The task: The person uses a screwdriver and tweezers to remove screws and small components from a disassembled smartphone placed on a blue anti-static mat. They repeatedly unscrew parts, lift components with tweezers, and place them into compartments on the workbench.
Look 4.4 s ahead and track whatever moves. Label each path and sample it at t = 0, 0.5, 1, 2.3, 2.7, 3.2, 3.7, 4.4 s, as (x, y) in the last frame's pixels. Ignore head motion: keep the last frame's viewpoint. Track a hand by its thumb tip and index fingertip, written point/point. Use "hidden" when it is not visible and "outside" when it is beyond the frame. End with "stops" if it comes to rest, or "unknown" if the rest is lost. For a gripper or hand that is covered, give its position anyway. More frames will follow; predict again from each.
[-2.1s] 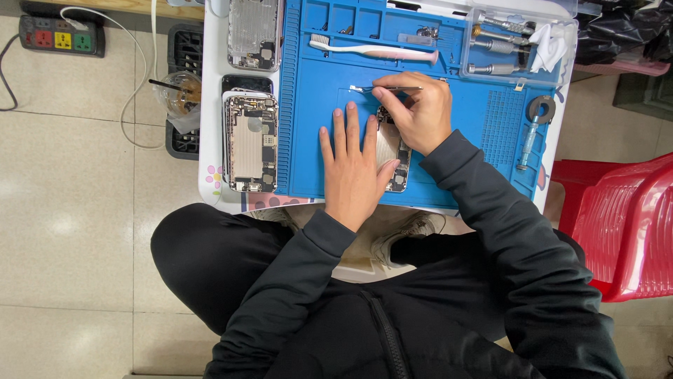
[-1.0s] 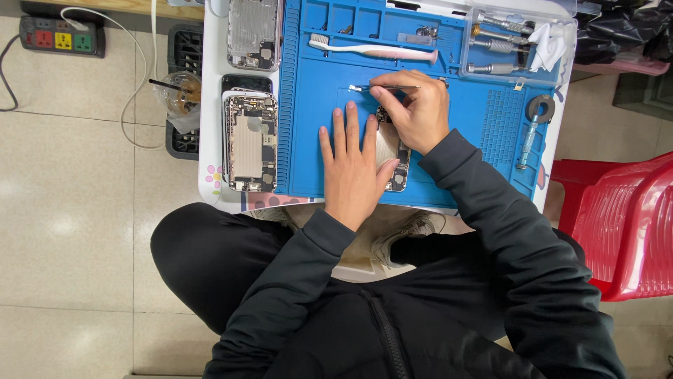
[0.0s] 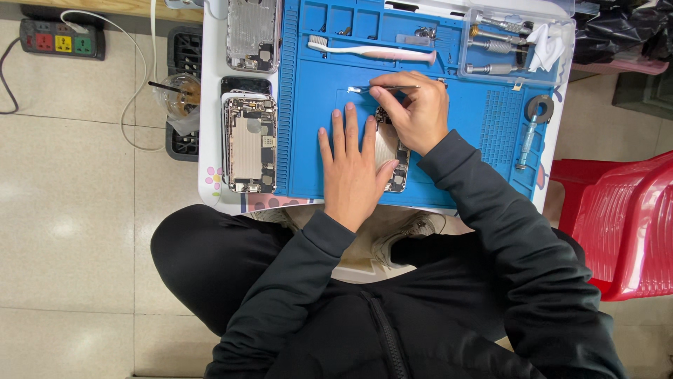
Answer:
metal tweezers: (388, 87) (387, 89) (388, 88) (390, 88) (391, 87) (396, 83) (444, 95) (483, 136)
right hand: (378, 85)/(373, 80) (374, 86)/(370, 81) (375, 86)/(371, 79) (378, 88)/(376, 80) (377, 88)/(375, 82) (381, 86)/(377, 80) (425, 92)/(420, 91) (458, 141)/(458, 135)

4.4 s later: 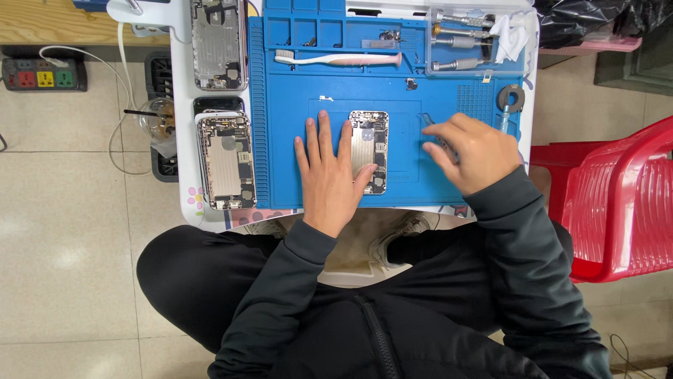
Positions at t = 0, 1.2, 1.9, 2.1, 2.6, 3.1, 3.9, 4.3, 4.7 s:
metal tweezers: (433, 137) (459, 157) (459, 157) (459, 157) (459, 157) hidden hidden hidden hidden
light blue precision screwdriver: (504, 126) (504, 126) (503, 130) (512, 111) (434, 99) (403, 96) (398, 105) (392, 110) hidden
left hand: (376, 165)/(347, 123) (384, 170)/(372, 128) (387, 170)/(372, 126) (387, 169)/(372, 127) stops
right hand: (428, 139)/(428, 133) (499, 114)/(507, 114) (496, 132)/(512, 138) (508, 116)/(515, 113) (427, 90)/(428, 94) (388, 93)/(394, 96) (383, 102)/(390, 104) (382, 101)/(383, 96) (376, 99)/(380, 102)

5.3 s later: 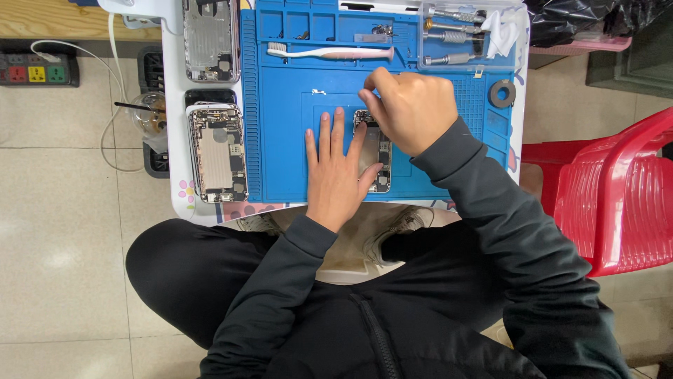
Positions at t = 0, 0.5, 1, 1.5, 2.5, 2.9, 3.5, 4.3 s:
right hand: (363, 91)/(374, 90) (364, 94)/(371, 92) (375, 98)/(371, 94) (369, 99)/(371, 100) (372, 95)/(371, 91) (372, 103)/(364, 95) (370, 99)/(373, 92) (378, 108)/(367, 100)

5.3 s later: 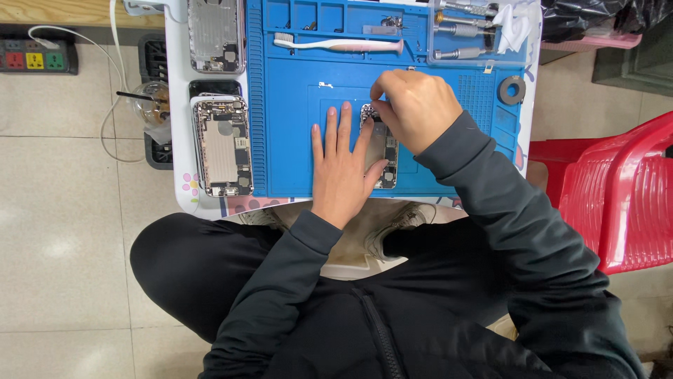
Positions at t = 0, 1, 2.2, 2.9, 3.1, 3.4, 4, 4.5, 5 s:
light blue precision screwdriver: hidden hidden (442, 89) (509, 132) (507, 133) (506, 132) hidden hidden hidden
right hand: (382, 100)/(380, 97) (375, 100)/(385, 91) (439, 91)/(441, 87) (506, 127)/(516, 110) (501, 130)/(514, 114) (499, 125)/(516, 112) (455, 61)/(457, 50) (453, 64)/(460, 53) (457, 54)/(462, 46)

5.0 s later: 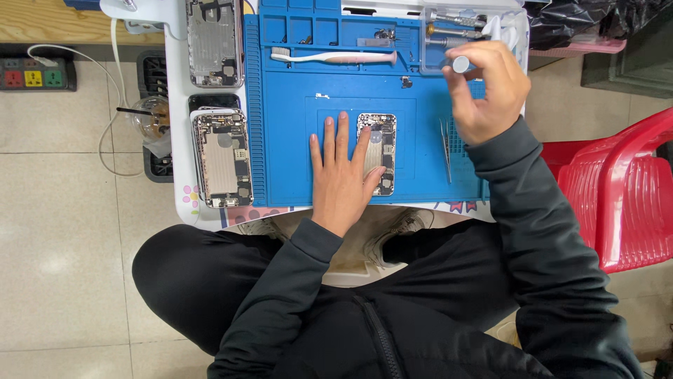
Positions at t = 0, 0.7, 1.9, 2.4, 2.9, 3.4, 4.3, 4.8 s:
silver precision screwdriver: (460, 66) (385, 101) (383, 108) (384, 108) (385, 115) stops
right hand: (449, 64)/(452, 56) (389, 99)/(393, 79) (384, 104)/(381, 93) (385, 104)/(382, 93) (379, 104)/(379, 105) (378, 101)/(384, 107) (376, 109)/(362, 105) (365, 113)/(379, 103)

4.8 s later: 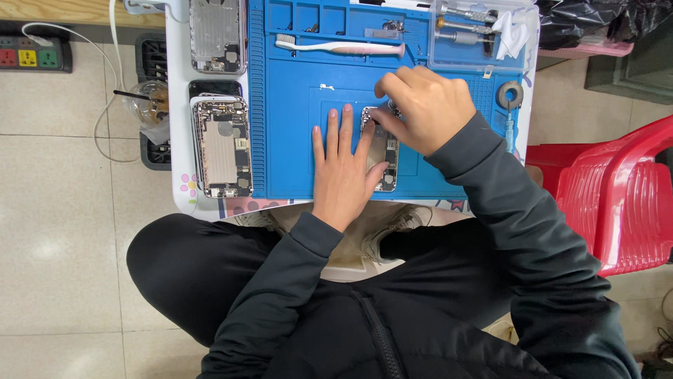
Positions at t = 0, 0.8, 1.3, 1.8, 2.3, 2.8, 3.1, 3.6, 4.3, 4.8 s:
silver precision screwdriver: (390, 107) (390, 107) (388, 108) (392, 105) (421, 91) (411, 94) (410, 93) (410, 95) (427, 84) (434, 80)
left hand: (386, 162)/(371, 119) (386, 162)/(370, 120) (388, 162)/(372, 123) (388, 162)/(373, 122) (388, 162)/(373, 120) (387, 132)/(361, 103) (390, 128)/(363, 102) (389, 129)/(366, 99) (390, 129)/(371, 99) (390, 129)/(372, 98)
right hand: (371, 106)/(386, 96) (377, 102)/(386, 92) (387, 113)/(380, 99) (389, 108)/(387, 94) (409, 86)/(421, 81) (400, 88)/(413, 88) (399, 88)/(411, 87) (399, 89)/(411, 87) (410, 81)/(427, 77) (417, 76)/(436, 71)

